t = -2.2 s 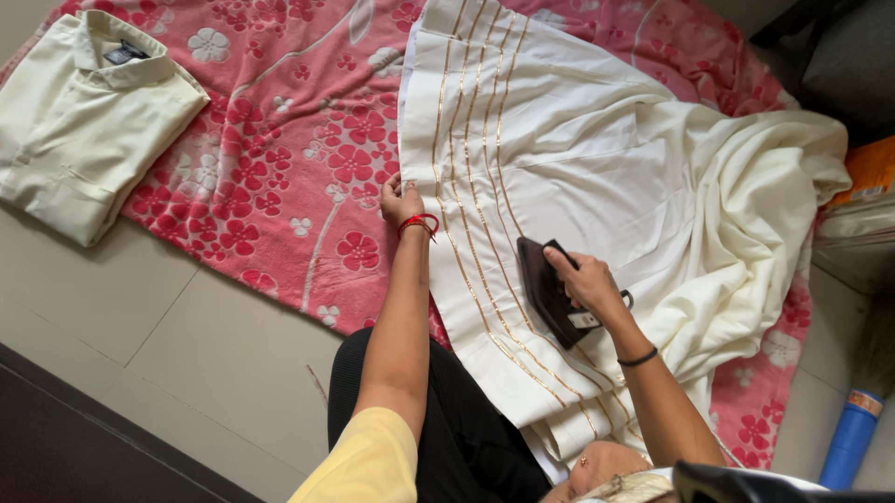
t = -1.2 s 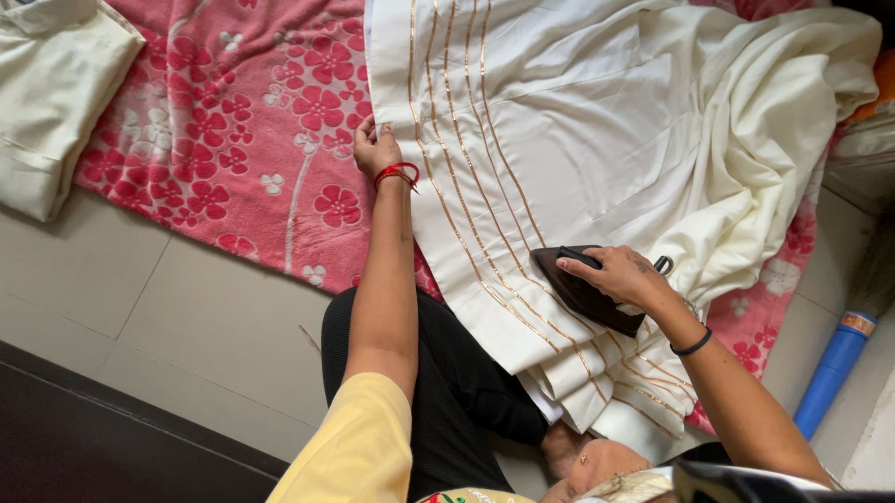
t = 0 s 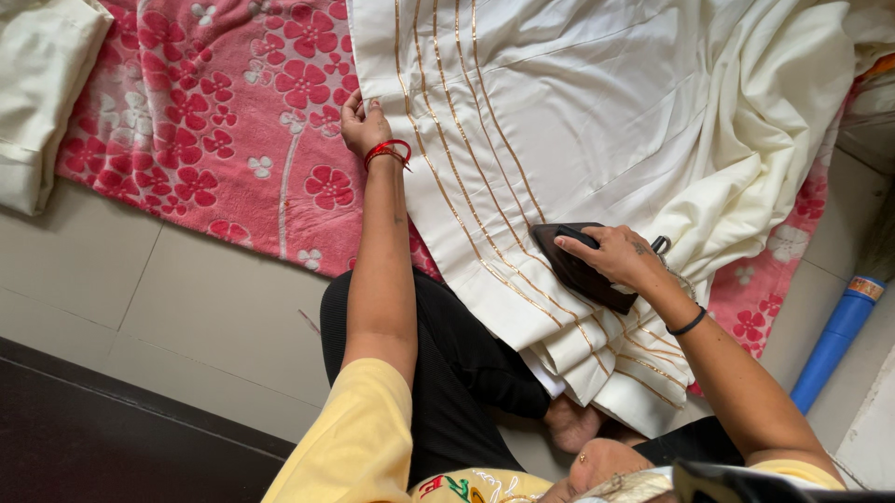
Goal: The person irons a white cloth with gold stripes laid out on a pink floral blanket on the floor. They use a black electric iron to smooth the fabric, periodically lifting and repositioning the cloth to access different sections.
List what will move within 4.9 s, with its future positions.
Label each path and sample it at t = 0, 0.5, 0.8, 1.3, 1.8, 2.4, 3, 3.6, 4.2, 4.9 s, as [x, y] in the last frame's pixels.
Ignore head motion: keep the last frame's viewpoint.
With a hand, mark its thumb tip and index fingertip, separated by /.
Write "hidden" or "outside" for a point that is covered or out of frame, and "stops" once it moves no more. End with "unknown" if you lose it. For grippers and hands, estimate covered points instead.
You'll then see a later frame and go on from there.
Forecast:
black electric iron: [587, 265] [576, 258] [568, 251] [559, 244] [547, 229] [538, 217] [523, 199] [513, 181] [510, 171] [499, 152]
right hand: [561, 242]/[581, 249] [549, 233]/[577, 231] [546, 225]/[570, 247] [539, 214]/[563, 238] [528, 195]/[551, 223] [519, 181]/[541, 211] [506, 157]/[529, 190] [495, 132]/[518, 167] [491, 120]/[513, 158] [479, 96]/[504, 138]

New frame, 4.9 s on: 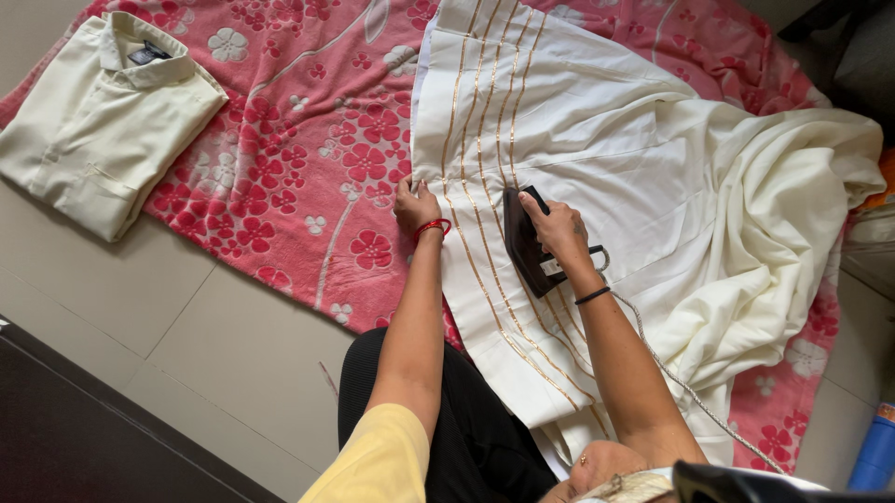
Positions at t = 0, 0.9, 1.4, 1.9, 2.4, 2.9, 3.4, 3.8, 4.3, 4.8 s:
black electric iron: [533, 242] [521, 206] [511, 164] [511, 148] [531, 218] [568, 292] [583, 335] [578, 329] [565, 318] [550, 302]
white cloth with gold stripes: [622, 224] [627, 222] [620, 212] [615, 204] [618, 222] stops
left hand: [422, 184]/[414, 178] [435, 183]/[405, 164] [433, 179]/[428, 172] [434, 177]/[427, 174] [441, 179]/[423, 174] [447, 176]/[425, 172] [448, 175]/[426, 171] [448, 174]/[426, 171] [447, 176]/[424, 171] [440, 172]/[423, 170]
right hand: [520, 194]/[538, 231] [509, 156]/[526, 196] [502, 109]/[519, 150] [499, 95]/[516, 133] [518, 172]/[533, 206] [561, 255]/[578, 286] [560, 317]/[579, 316] [558, 315]/[574, 320] [548, 296]/[569, 317] [532, 275]/[556, 298]

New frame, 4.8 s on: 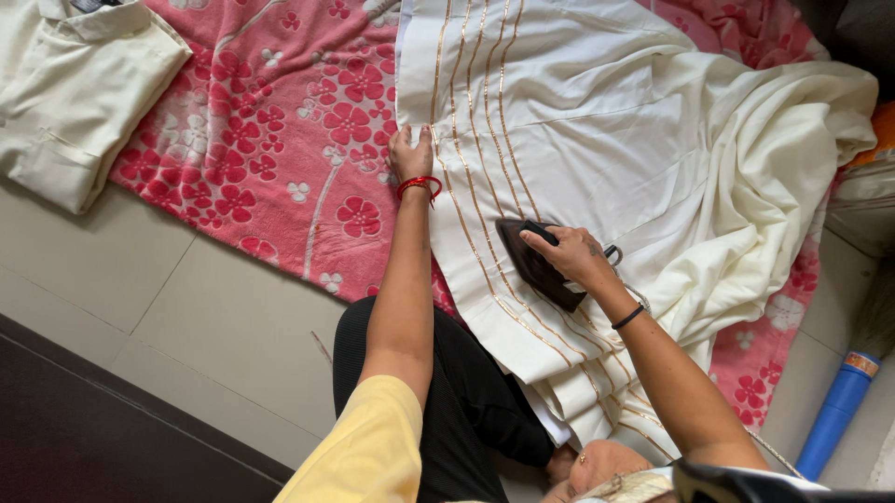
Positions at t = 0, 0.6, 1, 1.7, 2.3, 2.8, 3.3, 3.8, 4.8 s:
black electric iron: [541, 263] [528, 239] [514, 205] [502, 162] [484, 115] [492, 151] [502, 259] [467, 148] [512, 254]
white cloth with gold stripes: [613, 179] [608, 175] [610, 178] [618, 175] [622, 178] [622, 178] [622, 178] [622, 178] [611, 204]
left hand: [426, 128]/[408, 127] [423, 127]/[407, 124] [427, 130]/[405, 124] [417, 128]/[384, 116] [413, 156]/[383, 117] [403, 153]/[380, 105] [401, 132]/[378, 99] [401, 128]/[382, 104] [421, 141]/[397, 121]
right hand: [523, 235]/[547, 259] [509, 209]/[532, 234] [495, 170]/[521, 196] [485, 118]/[511, 153] [466, 58]/[491, 101] [470, 101]/[496, 137] [480, 225]/[504, 253] [452, 88]/[470, 135] [503, 221]/[519, 253]

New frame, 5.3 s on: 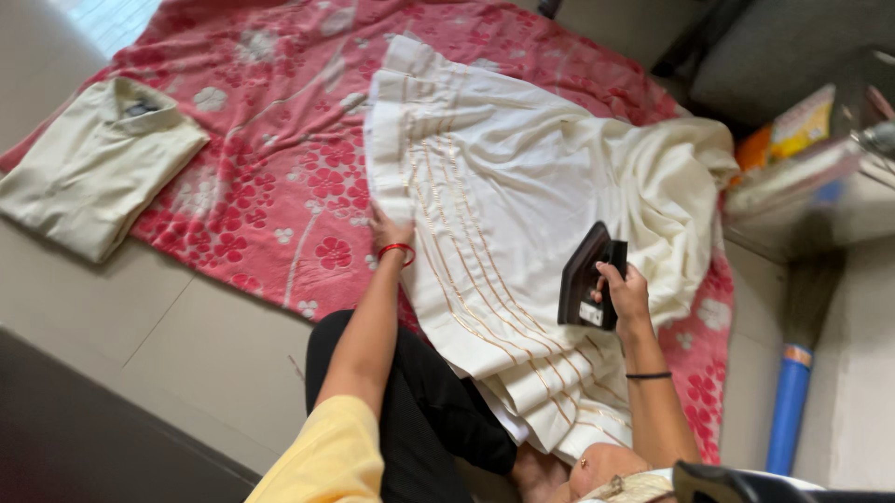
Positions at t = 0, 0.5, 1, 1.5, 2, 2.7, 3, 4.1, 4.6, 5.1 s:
black electric iron: [592, 279] [741, 305] [730, 340] [750, 357] stops
white cloth with gold stripes: [545, 224] [535, 236] [552, 242] [554, 244] [560, 221] [572, 269] [571, 282] [563, 258] [580, 253] [575, 269]
left hand: [413, 225]/[368, 202] [410, 226]/[396, 214] [411, 233]/[401, 224] [406, 206]/[380, 203] [402, 200]/[379, 173] [435, 309]/[424, 310] [415, 259]/[409, 252] [365, 151]/[355, 158] [364, 162]/[340, 145] [510, 273]/[500, 227]
right hand: [599, 263]/[602, 268] [731, 310]/[751, 310] [704, 340]/[730, 344] [597, 274]/[608, 269] [561, 239]/[564, 238] [634, 307]/[633, 313] [577, 309]/[574, 303] [462, 342]/[449, 324] [475, 324]/[473, 292] [494, 337]/[517, 302]

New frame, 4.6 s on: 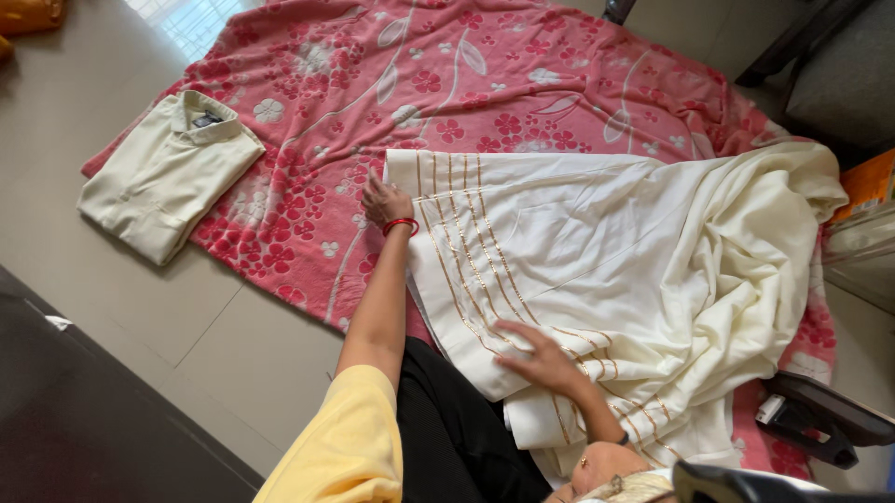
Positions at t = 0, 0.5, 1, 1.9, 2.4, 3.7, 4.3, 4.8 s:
black electric iron: [821, 418] [821, 418] [821, 418] [853, 421] [870, 390] [651, 226] [608, 230] [607, 214]
left hand: [394, 189]/[372, 172] [540, 307]/[530, 257] [517, 271]/[491, 225] [530, 267]/[523, 239] [504, 248]/[499, 230] [511, 241]/[499, 217] [505, 241]/[496, 214] [496, 240]/[489, 215]
right hand: [500, 361]/[499, 327] [521, 374]/[546, 337] [773, 412]/[806, 427] [792, 406]/[869, 454] [868, 375]/[894, 395] [680, 182]/[674, 195] [632, 193]/[628, 205] [629, 175]/[626, 186]

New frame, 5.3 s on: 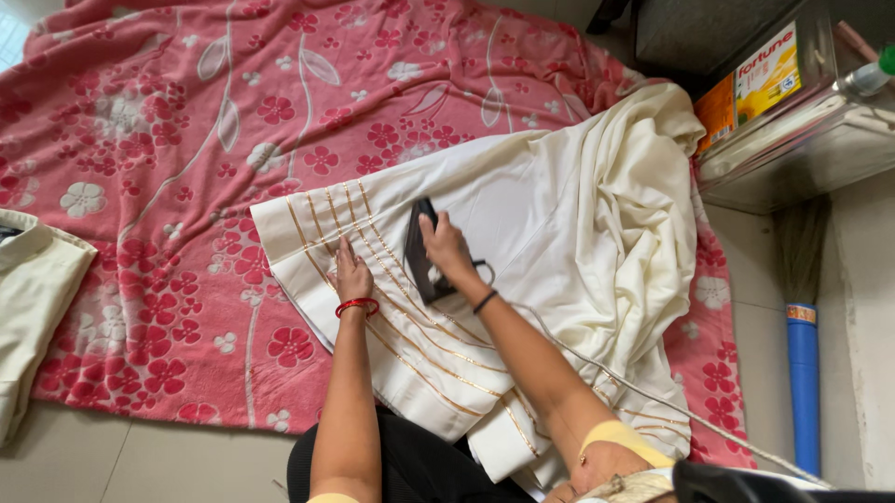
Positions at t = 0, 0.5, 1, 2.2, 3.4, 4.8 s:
black electric iron: [429, 253] [526, 202] [548, 248] [429, 289] [409, 228] [426, 319]
left hand: [358, 259]/[341, 237] [366, 260]/[344, 241] [326, 244]/[297, 231] [314, 252]/[300, 241] [297, 251]/[286, 247] [308, 250]/[282, 252]
right hand: [421, 217]/[433, 222] [534, 157]/[541, 168] [561, 203]/[561, 216] [406, 262]/[421, 272] [396, 188]/[405, 201] [403, 288]/[420, 300]

